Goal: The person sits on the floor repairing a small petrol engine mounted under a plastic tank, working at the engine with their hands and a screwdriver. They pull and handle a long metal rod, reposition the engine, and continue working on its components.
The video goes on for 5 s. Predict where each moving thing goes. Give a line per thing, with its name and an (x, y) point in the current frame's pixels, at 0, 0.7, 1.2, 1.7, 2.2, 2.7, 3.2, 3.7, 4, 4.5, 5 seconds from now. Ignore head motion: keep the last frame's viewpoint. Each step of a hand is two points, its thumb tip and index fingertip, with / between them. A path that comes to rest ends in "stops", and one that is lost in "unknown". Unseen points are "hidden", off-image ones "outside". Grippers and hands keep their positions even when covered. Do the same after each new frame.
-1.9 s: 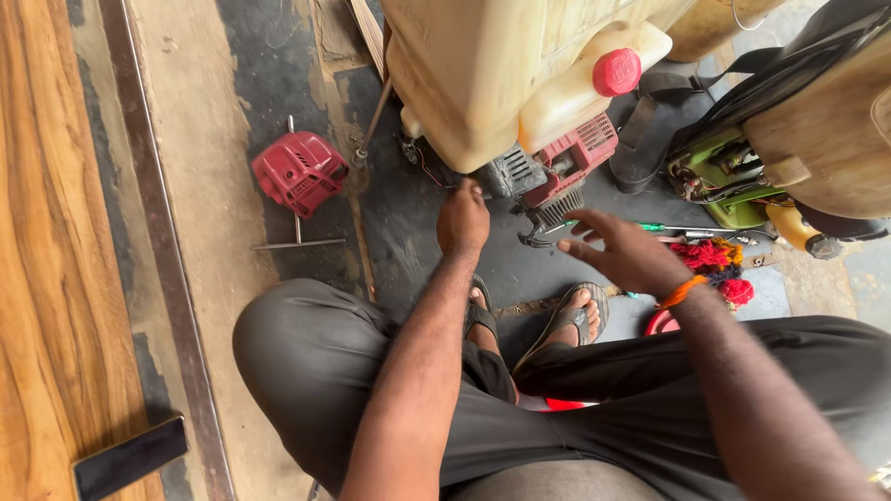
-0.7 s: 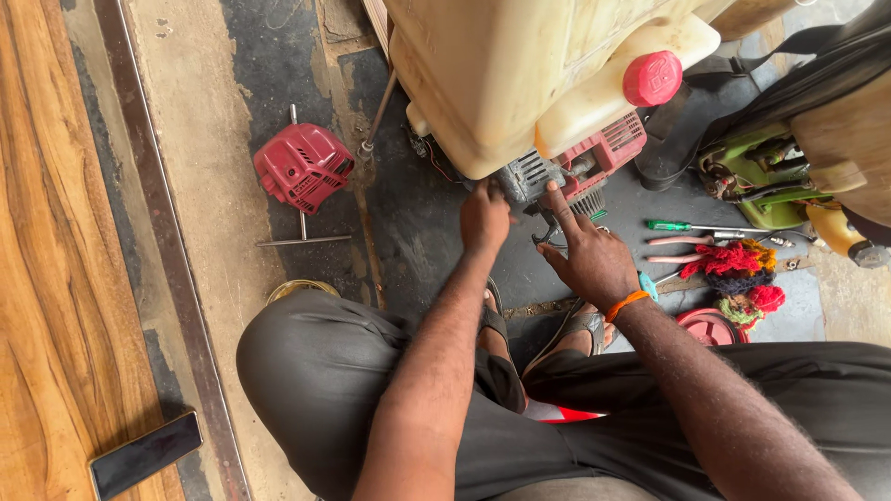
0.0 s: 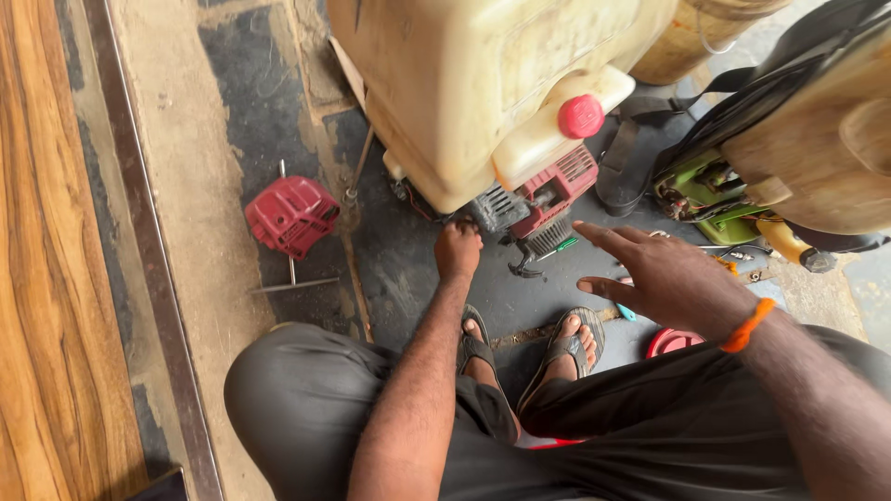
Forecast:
left hand: (468, 217)/(473, 219) (461, 216)/(459, 214) (444, 207)/(444, 201) (448, 209)/(448, 205) (452, 210)/(451, 209) (452, 208)/(454, 205) (458, 210)/(460, 209) (455, 208)/(457, 206) (464, 209)/(464, 218) (453, 203)/(467, 215) (455, 203)/(457, 213)
right hand: (579, 289)/(575, 220) (571, 265)/(573, 218) (563, 264)/(568, 218) (571, 265)/(572, 219) stops

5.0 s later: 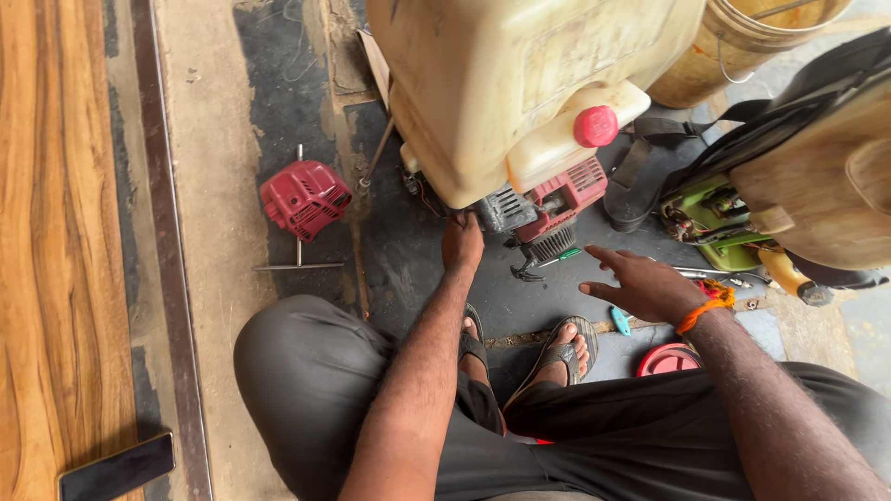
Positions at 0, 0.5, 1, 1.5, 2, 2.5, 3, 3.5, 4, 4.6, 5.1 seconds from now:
left hand: (473, 212)/(475, 222) (473, 214)/(471, 214) (473, 213)/(474, 216) (475, 213)/(478, 218) (467, 213)/(469, 219) (467, 210)/(473, 218) (467, 213)/(476, 224) (472, 213)/(475, 217) (470, 213)/(477, 218) (464, 213)/(471, 218) (484, 201)/(473, 200)

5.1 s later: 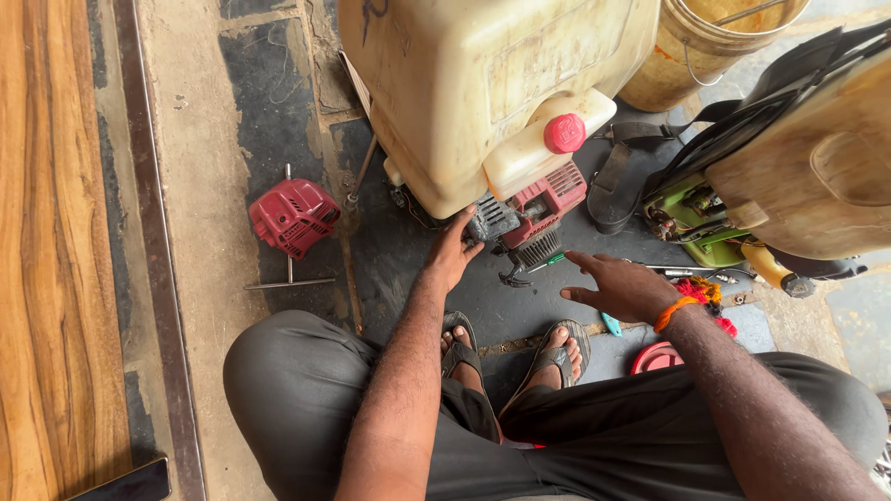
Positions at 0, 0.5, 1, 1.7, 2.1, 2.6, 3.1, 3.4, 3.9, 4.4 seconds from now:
grey slotted plastic engine cover: (490, 218) (490, 220) (488, 222) (447, 269) (402, 263) (412, 277) stops
left hand: (468, 210)/(459, 211) (474, 210)/(466, 210) (471, 212)/(460, 212) (433, 250)/(431, 262) (388, 255)/(377, 288) (388, 259)/(362, 282) (401, 191)/(398, 187) (387, 187)/(384, 183) (395, 193)/(397, 199) (392, 185)/(397, 188)

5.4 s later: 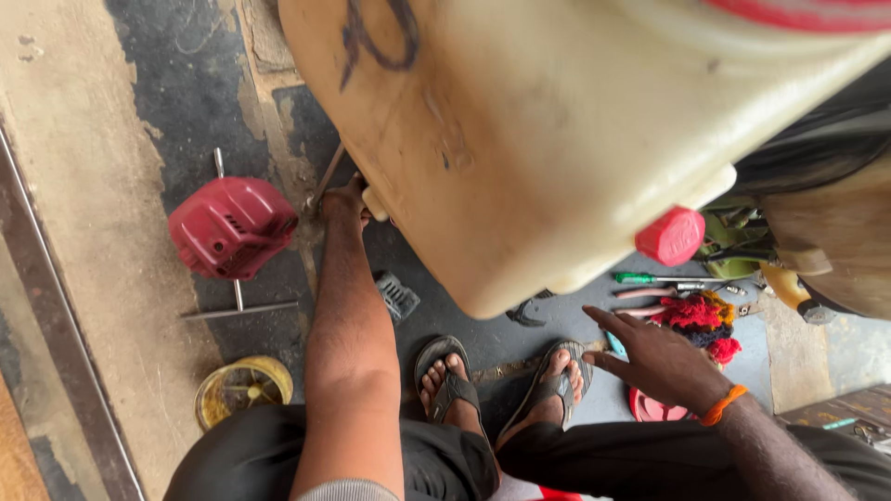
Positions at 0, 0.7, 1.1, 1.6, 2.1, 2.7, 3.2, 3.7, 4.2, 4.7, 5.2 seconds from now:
left hand: (360, 169)/(368, 198) (369, 175)/(363, 173) (349, 175)/(357, 183) (359, 169)/(366, 196) (364, 178)/(380, 203) (373, 207)/(386, 206) (372, 211)/(382, 210) (365, 203)/(370, 202) stops
right hand: (587, 360)/(586, 303) (510, 324)/(510, 270) (520, 305)/(507, 272) (534, 310)/(513, 280) (533, 310)/(510, 278) (526, 304)/(516, 282) (529, 302)/(516, 284) (527, 302)/(519, 292) (527, 302)/(522, 293) (532, 302)/(533, 302) (518, 312)/(519, 290)

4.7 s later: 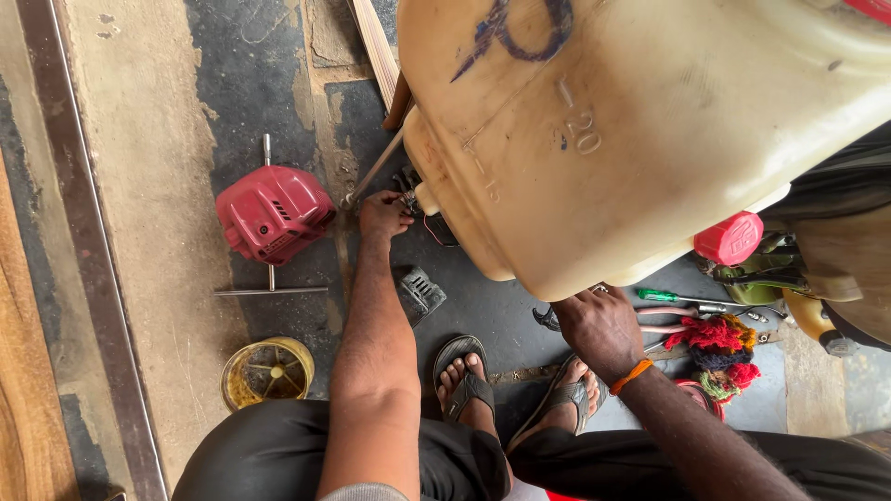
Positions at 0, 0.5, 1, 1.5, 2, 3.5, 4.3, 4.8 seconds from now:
left hand: (408, 192)/(409, 194) (403, 197)/(408, 197) (400, 194)/(404, 194) (383, 210)/(390, 223) (483, 234)/(491, 238) (483, 216)/(468, 216) (479, 220)/(468, 221) (486, 210)/(474, 214)
right hand: (562, 302)/(563, 302) (548, 310)/(552, 289) (547, 312)/(554, 293) (541, 315)/(556, 280) (553, 347)/(561, 284) (617, 384)/(621, 323) (611, 385)/(614, 328) (548, 325)/(543, 263)

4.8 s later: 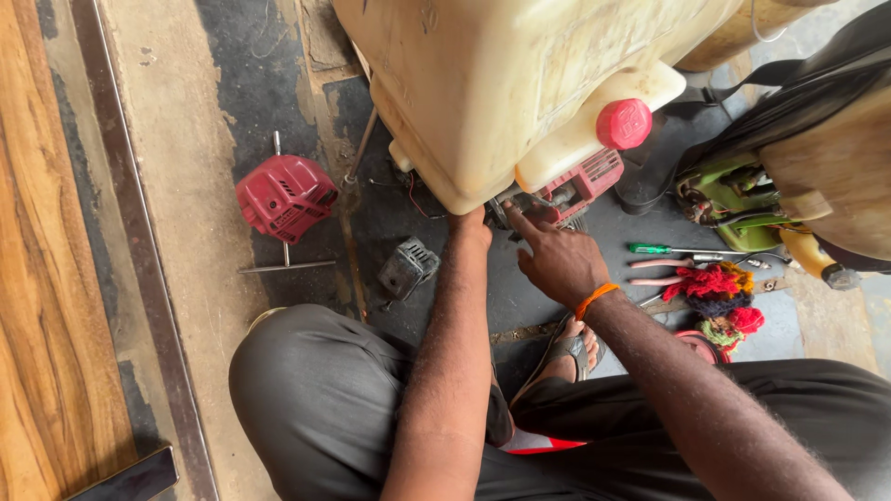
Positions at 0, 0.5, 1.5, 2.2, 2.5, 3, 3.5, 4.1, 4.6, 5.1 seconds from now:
left hand: (471, 173)/(464, 182) (464, 184)/(460, 191) (476, 176)/(473, 185) (470, 184)/(471, 193) (475, 182)/(476, 191) (477, 182)/(479, 191) (479, 182)/(482, 192) (483, 170)/(487, 181) (476, 172)/(483, 184) (473, 155)/(481, 168)
right hand: (522, 257)/(512, 200) (523, 259)/(516, 205) (510, 244)/(528, 206) (512, 237)/(522, 204) (509, 229)/(521, 203) (519, 224)/(515, 202) (510, 233)/(528, 204) (513, 232)/(523, 203) (519, 223)/(517, 191) (540, 241)/(529, 233)

